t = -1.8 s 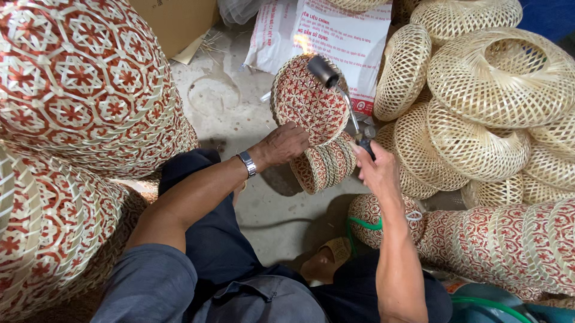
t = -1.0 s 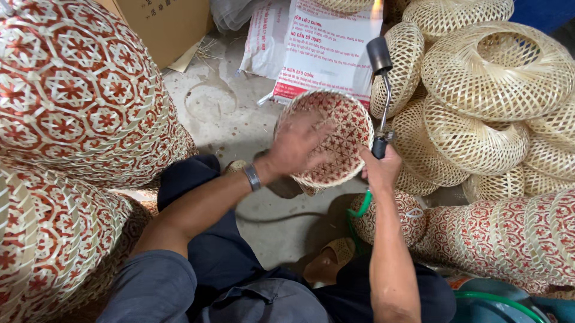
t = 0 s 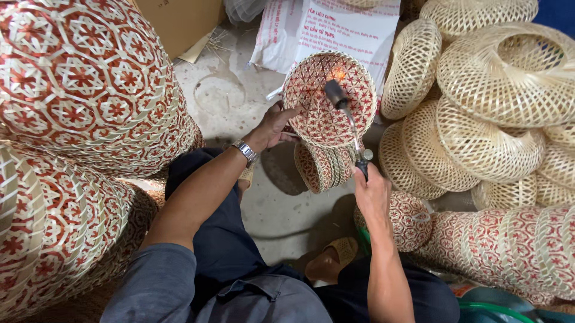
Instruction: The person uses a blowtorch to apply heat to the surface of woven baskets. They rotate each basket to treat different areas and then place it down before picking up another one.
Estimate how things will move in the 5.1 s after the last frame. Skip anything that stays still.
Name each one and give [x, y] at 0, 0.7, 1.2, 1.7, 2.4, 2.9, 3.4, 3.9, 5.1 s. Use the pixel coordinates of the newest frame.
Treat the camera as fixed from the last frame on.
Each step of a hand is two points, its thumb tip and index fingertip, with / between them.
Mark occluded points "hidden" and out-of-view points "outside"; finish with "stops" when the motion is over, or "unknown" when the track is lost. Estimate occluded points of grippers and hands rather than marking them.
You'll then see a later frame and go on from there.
gas blowtorch with green hose: [351, 126] [343, 117] [350, 121] [348, 134] [371, 135] [383, 131] [341, 157] [410, 152] [388, 161]
red-patterned woven basket: [329, 100] [321, 90] [321, 73] [309, 60] [310, 64] [316, 91] [326, 114] [328, 158] [298, 101]
left hand: [299, 108]/[301, 101] [299, 108]/[283, 92] [293, 100]/[277, 78] [283, 92]/[265, 73] [286, 92]/[269, 74] [291, 97]/[281, 82] [297, 102]/[285, 87] [303, 179]/[306, 142] [259, 71]/[272, 77]
right hand: [355, 167]/[357, 163] [345, 158]/[350, 163] [354, 156]/[361, 159] [363, 173]/[366, 167] [373, 175]/[377, 176] [380, 171]/[387, 178] [358, 185]/[367, 186] [409, 198]/[405, 207] [398, 205]/[393, 213]

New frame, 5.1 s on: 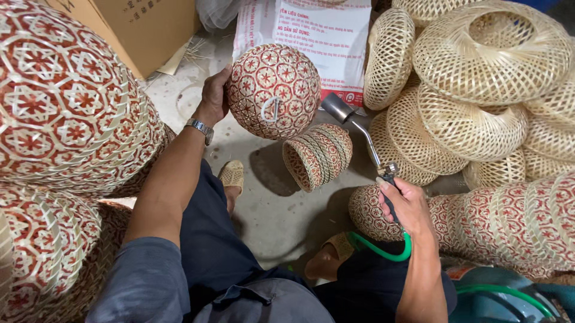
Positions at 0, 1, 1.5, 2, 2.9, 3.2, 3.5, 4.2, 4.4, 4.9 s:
gas blowtorch with green hose: [367, 140] [352, 146] [355, 133] [339, 131] [405, 123] [465, 137] [416, 131] [420, 134] [420, 134] [428, 136]
red-patterned woven basket: [273, 91] [267, 72] [271, 80] [266, 71] [297, 93] [363, 122] [412, 175] [413, 191] [414, 195] [408, 191]
left hand: [228, 64]/[243, 70] [215, 49]/[233, 50] [242, 71]/[245, 80] [235, 61]/[244, 58] [266, 73]/[272, 72] [330, 101]/[341, 97] [379, 153]/[388, 151] [400, 174]/[401, 170] [413, 186]/[413, 179] [330, 161]/[306, 150]
right hand: [382, 183]/[378, 192] [369, 190]/[364, 193] [370, 171]/[365, 178] [359, 173]/[356, 181] [409, 172]/[402, 179] [448, 188]/[440, 189] [411, 187]/[404, 194] [417, 183]/[411, 181] [418, 183]/[414, 179] [417, 180]/[409, 186]

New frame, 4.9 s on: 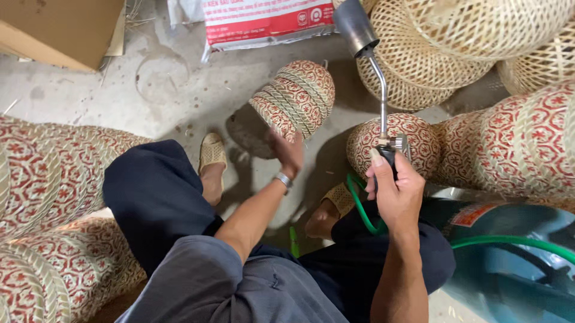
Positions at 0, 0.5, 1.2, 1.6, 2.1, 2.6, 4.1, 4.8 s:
gas blowtorch with green hose: [384, 90] [335, 91] [294, 88] [318, 87] [299, 100] [299, 109] [280, 91] [283, 102]
red-patterned woven basket: hidden [272, 141] [257, 128] [255, 136] [184, 86] [177, 67] [177, 74] [182, 47]
stack of nested red-patterned baskets: [294, 100] [299, 114] [279, 164] [271, 179] [220, 188] stops
left hand: [302, 130]/[273, 123] [286, 130]/[287, 130] [277, 143]/[275, 145] [264, 154]/[259, 161] [133, 56]/[145, 66] [98, 43]/[116, 53] [128, 50]/[145, 71] [129, 44]/[145, 43]
right hand: [375, 156]/[368, 163] [323, 152]/[337, 153] [280, 137]/[299, 140] [295, 129]/[314, 134] [316, 148]/[320, 163] [325, 159]/[328, 169] [308, 137]/[310, 142] [309, 146]/[314, 154]

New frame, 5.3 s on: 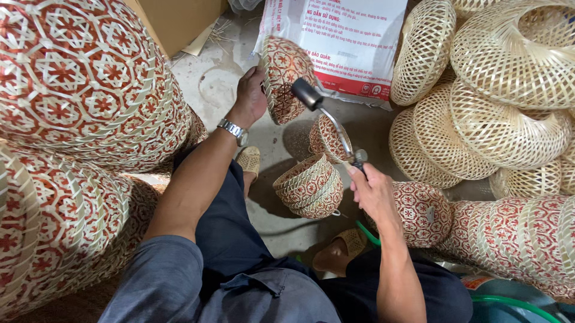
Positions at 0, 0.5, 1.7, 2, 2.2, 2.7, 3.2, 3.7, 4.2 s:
gas blowtorch with green hose: [339, 127] [351, 148] [383, 116] [375, 88] [346, 78] [394, 86] [404, 91] [386, 97] [349, 119]
red-patterned woven basket: [287, 79] [279, 68] [297, 67] [309, 78] [311, 79] [308, 77] [330, 135] [332, 110] [328, 77]
left hand: [262, 67]/[270, 63] [240, 53]/[249, 49] [296, 123]/[293, 126] [305, 130]/[299, 132] [305, 132]/[298, 137] [317, 136]/[317, 130] [333, 137]/[330, 99] [295, 102]/[291, 88] [299, 95]/[285, 77]
right hand: [350, 170]/[349, 178] [364, 180]/[363, 194] [393, 157]/[393, 172] [382, 131]/[385, 144] [361, 122]/[367, 137] [367, 136]/[372, 149] [370, 142]/[379, 150] [380, 152]/[378, 151] [355, 156]/[362, 158]

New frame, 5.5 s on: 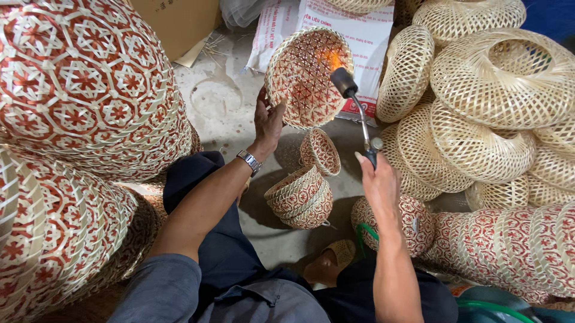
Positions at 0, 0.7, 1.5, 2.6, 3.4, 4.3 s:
gas blowtorch with green hose: [362, 117] [354, 103] [388, 154] [375, 162] [394, 149] [389, 144]
red-patterned woven basket: [309, 78] [322, 103] [305, 94] [283, 111] [301, 113] [301, 100]
left hand: [284, 101]/[269, 84] [296, 109]/[285, 95] [268, 90]/[264, 87] [303, 94]/[300, 78] [271, 84]/[276, 84] [267, 86]/[272, 87]
right hand: [359, 156]/[368, 162] [359, 153]/[366, 157] [398, 197]/[393, 200] [395, 207]/[390, 216] [408, 190]/[403, 197] [397, 188]/[390, 190]

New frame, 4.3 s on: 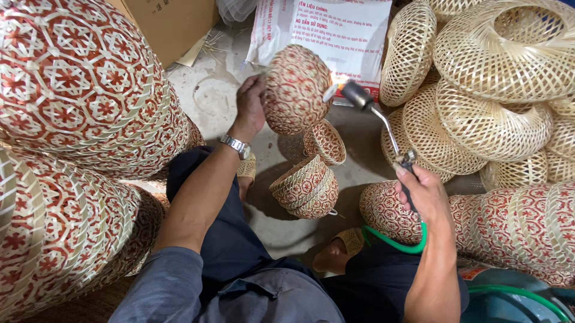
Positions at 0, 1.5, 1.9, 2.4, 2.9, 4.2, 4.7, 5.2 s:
gas blowtorch with green hose: [387, 126] [465, 147] [439, 143] [443, 143] [445, 142] [419, 137] [403, 137] [341, 137]
red-patterned woven basket: [296, 90] [403, 168] [431, 204] [433, 208] [430, 209] [412, 201] stops
red-patterned woven basket: [325, 143] [325, 143] [325, 143] [325, 143] [325, 143] [315, 142] [307, 110] [333, 105]
left hand: [260, 78]/[266, 78] [362, 147]/[372, 142] [392, 181]/[395, 182] [405, 208]/[411, 193] [424, 220]/[434, 189] [310, 143]/[291, 139] [290, 129]/[282, 124] [307, 129]/[300, 117]
right hand: [398, 170]/[392, 174] [447, 198]/[439, 201] [432, 194]/[423, 201] [435, 193]/[427, 201] [434, 193]/[425, 203] [407, 182]/[404, 189] [397, 179]/[393, 183] [349, 173]/[358, 176]

